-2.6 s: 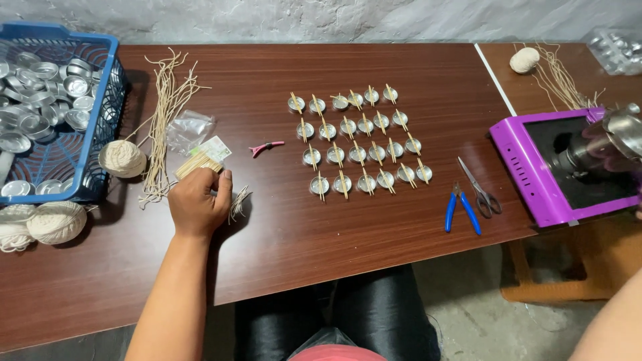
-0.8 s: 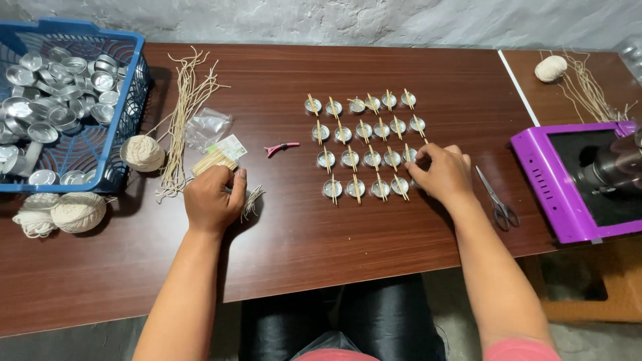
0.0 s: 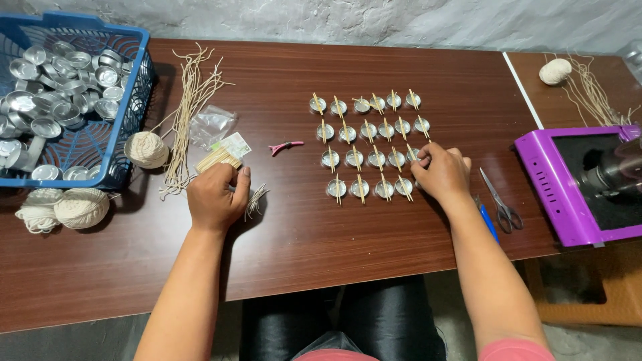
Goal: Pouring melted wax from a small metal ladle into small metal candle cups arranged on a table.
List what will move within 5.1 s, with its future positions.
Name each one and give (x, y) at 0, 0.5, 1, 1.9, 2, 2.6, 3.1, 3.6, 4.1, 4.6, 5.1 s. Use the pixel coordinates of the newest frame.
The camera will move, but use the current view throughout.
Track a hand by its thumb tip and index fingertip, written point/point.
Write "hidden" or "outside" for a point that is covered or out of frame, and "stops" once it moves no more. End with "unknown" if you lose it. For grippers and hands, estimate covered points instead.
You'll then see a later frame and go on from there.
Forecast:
metal candle cup with wick sticks: (336, 189) (336, 189) (336, 189) (336, 189) (336, 189) (358, 209) (347, 194) (337, 188) (344, 181) stops
left hand: (246, 169)/(234, 188) (245, 168)/(233, 188) (245, 168)/(232, 187) (310, 150)/(296, 161) (316, 148)/(301, 158) (309, 151)/(296, 161) (277, 155)/(264, 168) (252, 163)/(240, 177) stops
right hand: (415, 165)/(420, 160) (420, 165)/(425, 160) (431, 162)/(438, 158) (483, 224)/(501, 220) (465, 225)/(480, 220) (378, 204)/(398, 205) (360, 197)/(375, 193) (341, 197)/(358, 191) (317, 225)/(327, 226) (314, 233)/(323, 234) (314, 232)/(323, 232)

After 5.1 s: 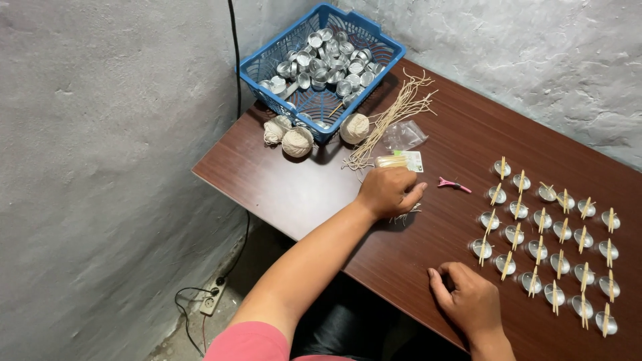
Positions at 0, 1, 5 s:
right hand: (433, 271)/(441, 276) (448, 271)/(456, 274) outside

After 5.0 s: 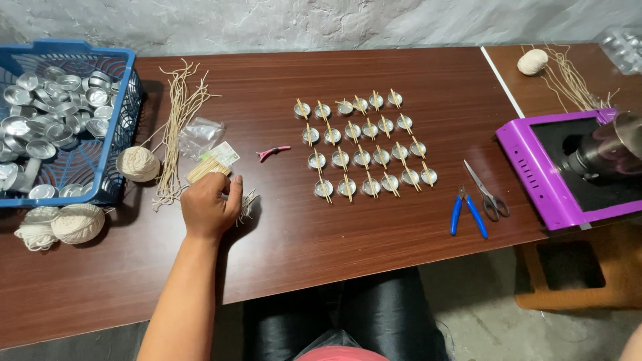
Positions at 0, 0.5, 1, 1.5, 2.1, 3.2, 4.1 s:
small steel pouring ladle: hidden (511, 127) (452, 135) (447, 133) stops
right hand: (628, 162)/(640, 164) (520, 181)/(524, 182) (456, 184)/(457, 180) (447, 184)/(448, 179) (445, 184)/(446, 179) (442, 186)/(443, 182) (448, 183)/(449, 178)

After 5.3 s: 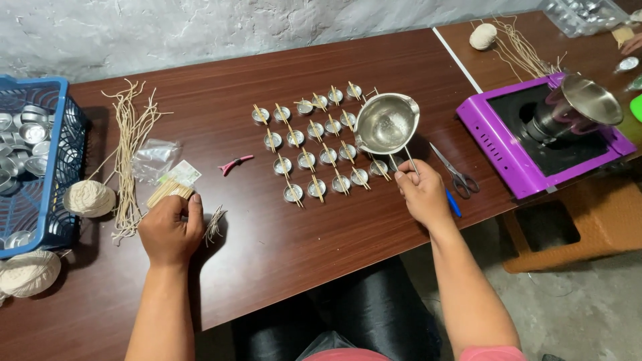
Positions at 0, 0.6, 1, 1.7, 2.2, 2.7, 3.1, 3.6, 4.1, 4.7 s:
small steel pouring ladle: (387, 123) (389, 121) (388, 120) (368, 124) (366, 124) stops
right hand: (399, 176)/(398, 171) (400, 174)/(399, 169) (401, 172)/(400, 166) (384, 178)/(383, 172) stops

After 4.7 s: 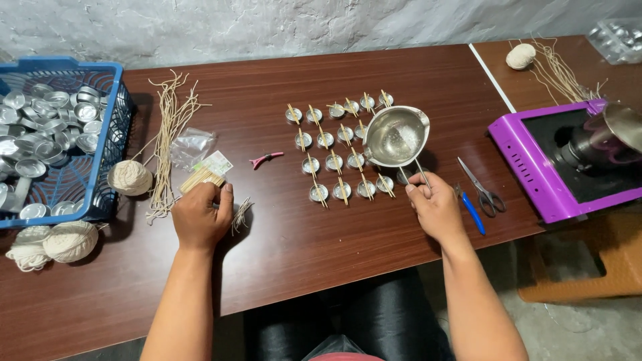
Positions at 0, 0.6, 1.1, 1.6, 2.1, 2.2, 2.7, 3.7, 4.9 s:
small steel pouring ladle: (396, 136) (398, 136) (399, 133) (376, 135) (371, 136) (370, 136) (368, 136) (371, 135) (344, 137)
right hand: (409, 190)/(408, 184) (410, 189)/(409, 184) (412, 186)/(411, 180) (391, 188)/(390, 183) (386, 189)/(384, 184) (385, 190)/(384, 185) (385, 191)/(382, 185) (386, 187)/(384, 182) (364, 190)/(362, 184)

